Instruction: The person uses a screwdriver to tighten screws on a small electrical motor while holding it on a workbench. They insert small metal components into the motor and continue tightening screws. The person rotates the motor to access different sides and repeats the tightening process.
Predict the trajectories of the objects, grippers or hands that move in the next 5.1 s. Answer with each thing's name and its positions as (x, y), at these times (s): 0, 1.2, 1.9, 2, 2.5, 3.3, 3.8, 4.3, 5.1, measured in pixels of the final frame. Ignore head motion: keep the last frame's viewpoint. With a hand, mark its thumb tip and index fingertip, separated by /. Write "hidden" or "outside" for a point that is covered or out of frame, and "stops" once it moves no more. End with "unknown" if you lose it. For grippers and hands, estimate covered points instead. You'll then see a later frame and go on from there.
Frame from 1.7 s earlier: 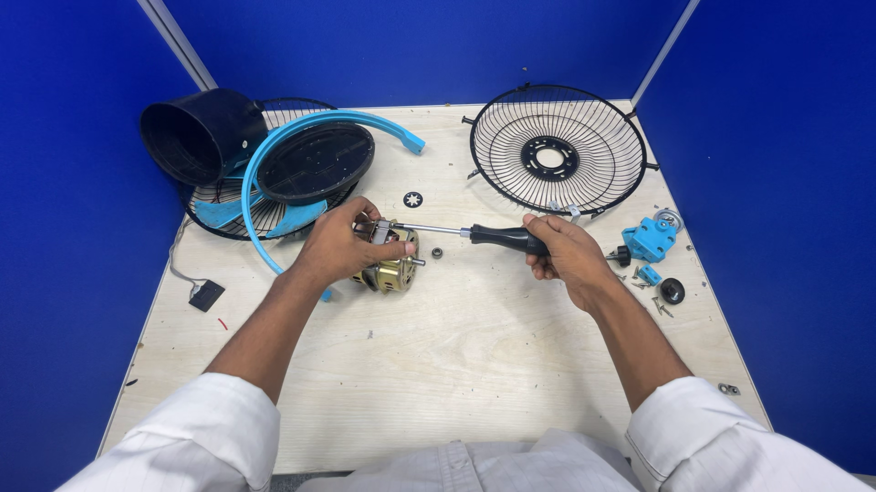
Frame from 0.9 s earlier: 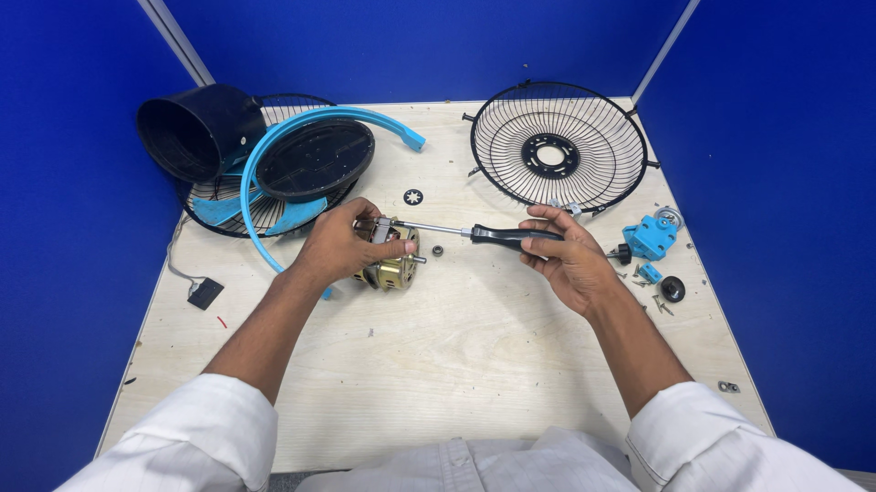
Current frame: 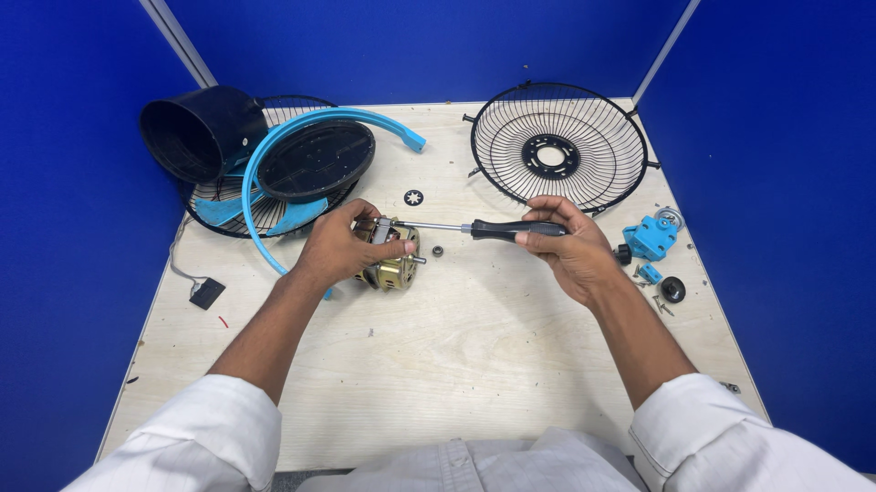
black-handled screwdriver: (480, 230) (480, 235) (479, 228) (481, 228) (477, 233) (477, 224) (484, 231) (487, 233) (523, 229)
left hand: (417, 252)/(376, 224) (393, 232)/(378, 227) (368, 209)/(379, 222) (374, 216)/(381, 224) (374, 212)/(376, 227) (376, 215)/(376, 228) (369, 215)/(365, 225) (367, 211)/(375, 212) (433, 201)/(439, 201)
right hand: (523, 234)/(530, 211) (535, 208)/(521, 225) (527, 212)/(520, 217) (528, 211)/(520, 215) (531, 209)/(519, 230) (526, 203)/(526, 208) (531, 212)/(531, 223) (535, 215)/(534, 224) (576, 215)/(573, 224)

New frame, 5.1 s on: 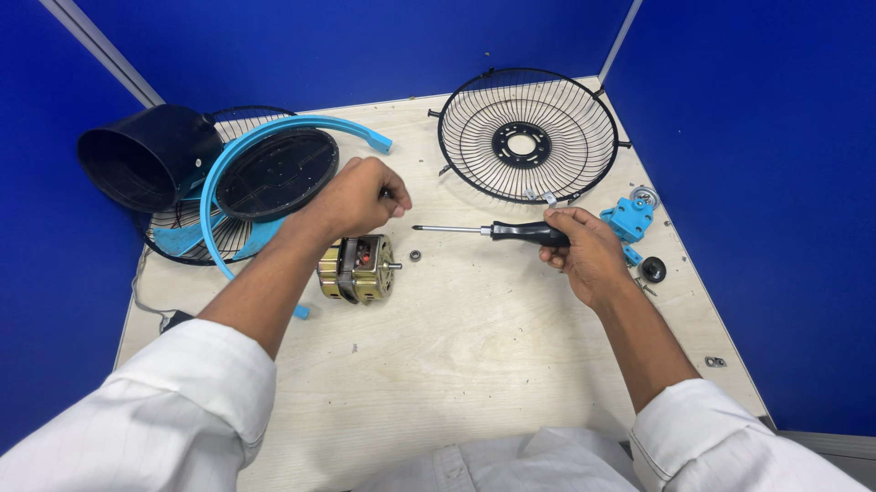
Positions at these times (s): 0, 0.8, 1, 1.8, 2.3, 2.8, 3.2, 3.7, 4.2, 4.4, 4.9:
black-handled screwdriver: (497, 231) (517, 222) (507, 221) (491, 243) (490, 222) (490, 221) (498, 218) (501, 216) (504, 213) (505, 216) (462, 258)
brass-coloured electric motor: (356, 268) (356, 268) (356, 268) (356, 244) (352, 278) stops
small silver bolt: hidden (429, 223) (431, 229) (431, 229) (431, 213) (425, 212) (425, 207) (427, 196) (429, 209) stops
left hand: (400, 213)/(407, 211) (432, 220)/(434, 210) (407, 202)/(382, 197) (375, 257)/(328, 214) (381, 290)/(331, 245) (418, 220)/(408, 181) (415, 204)/(421, 192) (428, 212)/(429, 195) (425, 209)/(426, 200) (416, 202)/(415, 182) (382, 308)/(336, 249)
right hand: (549, 212)/(546, 221) (566, 212)/(562, 218) (560, 210)/(557, 218) (538, 232)/(537, 239) (537, 212)/(537, 221) (539, 210)/(537, 221) (548, 212)/(544, 220) (551, 210)/(547, 219) (555, 210)/(551, 219) (557, 211)/(552, 220) (518, 246)/(512, 253)

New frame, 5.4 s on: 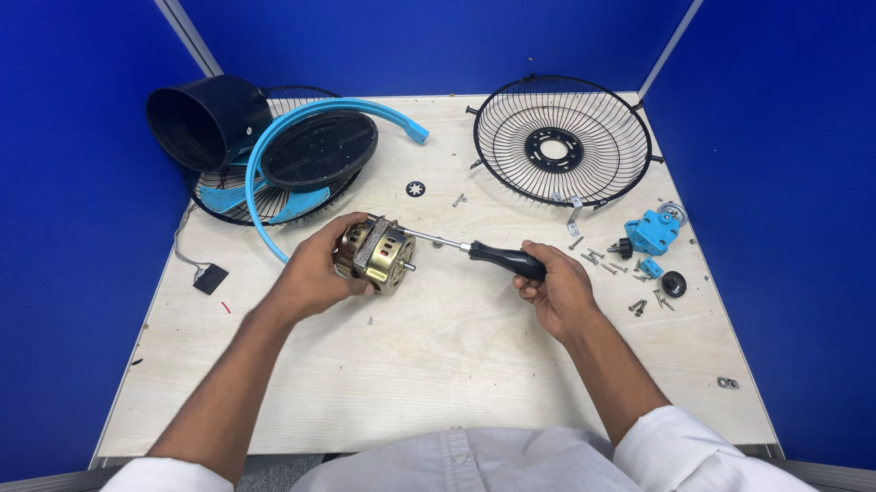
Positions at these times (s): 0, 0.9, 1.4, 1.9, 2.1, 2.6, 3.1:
black-handled screwdriver: (476, 250) (501, 252) (520, 251) (487, 244) stops
left hand: (377, 296)/(367, 222) (396, 285)/(359, 263) (407, 274)/(357, 247) (412, 272)/(378, 221) (436, 268)/(436, 234) (498, 284)/(510, 261) (510, 284)/(522, 259)
right hand: (529, 245)/(522, 252) (553, 250)/(550, 259) (570, 255)/(566, 262) (504, 273)/(516, 256) (503, 274)/(512, 256) (607, 272)/(624, 265) (628, 299)/(636, 291)

